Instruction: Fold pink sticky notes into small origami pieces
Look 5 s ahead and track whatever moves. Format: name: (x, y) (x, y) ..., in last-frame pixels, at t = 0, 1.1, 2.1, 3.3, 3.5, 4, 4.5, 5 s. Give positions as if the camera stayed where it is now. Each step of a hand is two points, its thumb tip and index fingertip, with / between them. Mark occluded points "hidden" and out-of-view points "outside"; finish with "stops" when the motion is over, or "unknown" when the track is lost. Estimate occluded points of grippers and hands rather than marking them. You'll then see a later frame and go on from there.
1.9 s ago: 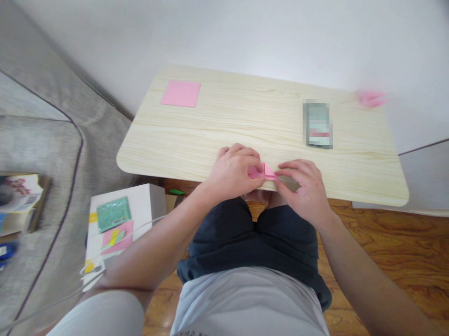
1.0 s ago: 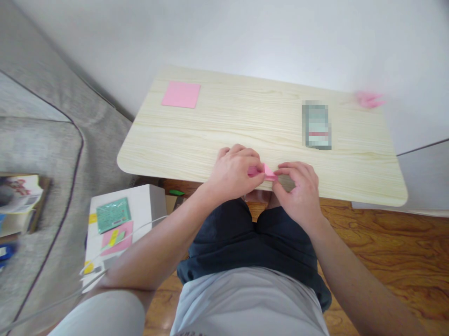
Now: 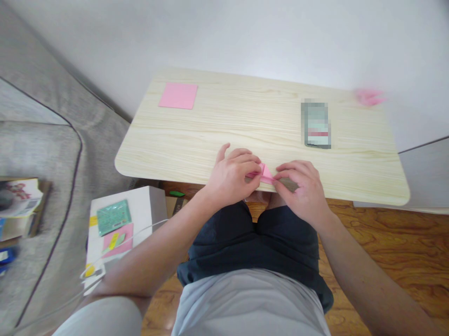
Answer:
folded pink paper: (265, 173) (261, 173) (261, 172) (260, 171) (261, 171) (256, 173) (256, 181) (259, 183)
left hand: (259, 174)/(261, 176) (264, 175)/(261, 175) (262, 178)/(260, 173) (260, 173)/(260, 174) (260, 174)/(261, 172) (248, 174)/(255, 164) (240, 192)/(250, 181) (245, 183)/(247, 182)
right hand: (276, 181)/(275, 181) (271, 182)/(270, 181) (270, 179)/(269, 178) (268, 180)/(268, 178) (268, 181)/(267, 178) (270, 186)/(267, 182) (273, 196)/(266, 188) (280, 189)/(273, 186)

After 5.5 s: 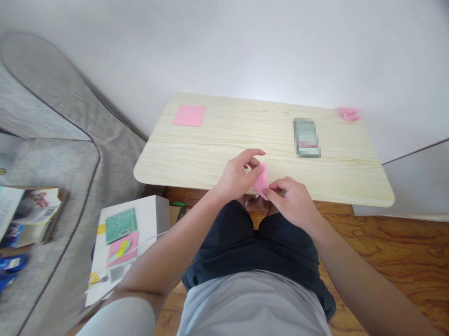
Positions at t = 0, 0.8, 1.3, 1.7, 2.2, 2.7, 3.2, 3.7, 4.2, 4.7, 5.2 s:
folded pink paper: (262, 180) (271, 179) (270, 178) (269, 178) (267, 177) (267, 177) (267, 176) (267, 176) (268, 176) (268, 183) (270, 185)
left hand: (261, 167)/(264, 154) (262, 177)/(266, 180) (263, 183)/(264, 181) (260, 184)/(263, 181) (259, 184)/(263, 181) (258, 184)/(263, 181) (258, 182)/(262, 182) (258, 182)/(262, 182) (262, 181)/(262, 182) (255, 179)/(264, 184) (269, 185)/(270, 183)
right hand: (267, 190)/(265, 194) (270, 196)/(266, 192) (268, 193)/(265, 193) (266, 190)/(266, 191) (266, 189)/(266, 190) (268, 190)/(268, 189) (266, 191)/(265, 190) (266, 188)/(266, 186) (266, 190)/(264, 189) (279, 196)/(276, 183) (277, 197)/(273, 193)

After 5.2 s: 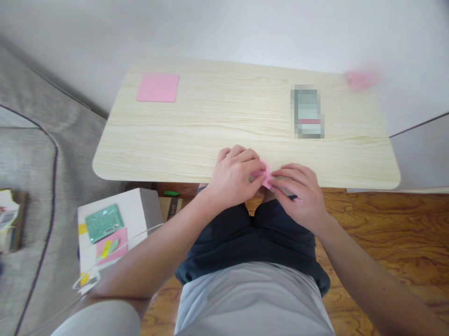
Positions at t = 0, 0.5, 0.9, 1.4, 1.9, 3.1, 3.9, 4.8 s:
left hand: (264, 174)/(266, 172) (265, 174)/(262, 170) (263, 173)/(262, 171) (264, 175)/(262, 169) (264, 174)/(263, 169) (249, 185)/(257, 177) (250, 183)/(253, 183) (249, 180)/(252, 180)
right hand: (274, 187)/(270, 184) (274, 185)/(272, 181) (273, 182)/(271, 180) (275, 179)/(271, 179) (274, 178)/(271, 177) (272, 187)/(270, 182) stops

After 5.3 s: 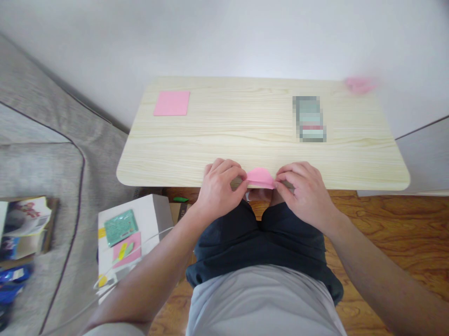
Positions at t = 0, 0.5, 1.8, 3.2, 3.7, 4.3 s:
left hand: (246, 181)/(247, 179) (247, 181)/(247, 182) (244, 178)/(244, 176) (244, 190)/(247, 182) (246, 193)/(254, 182) (252, 192)/(258, 181)
right hand: (276, 184)/(277, 184) (276, 187)/(277, 184) (278, 181)/(280, 181) (282, 186)/(277, 178) (267, 199)/(266, 178) (268, 197)/(263, 179)

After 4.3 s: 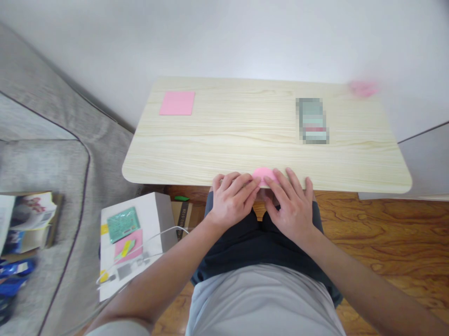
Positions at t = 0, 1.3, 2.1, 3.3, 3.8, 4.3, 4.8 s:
folded pink paper: (263, 177) (262, 187) (263, 113) (259, 114) stops
left hand: (254, 191)/(260, 181) (248, 195)/(255, 194) (262, 104)/(258, 106) (250, 104)/(249, 106) (249, 103)/(249, 106) (253, 106)/(251, 107) (257, 109)/(255, 116)
right hand: (269, 197)/(265, 179) (278, 197)/(272, 193) (273, 103)/(271, 108) (268, 110)/(265, 111) (270, 107)/(267, 111) (268, 110)/(267, 116) (266, 110)/(266, 115)

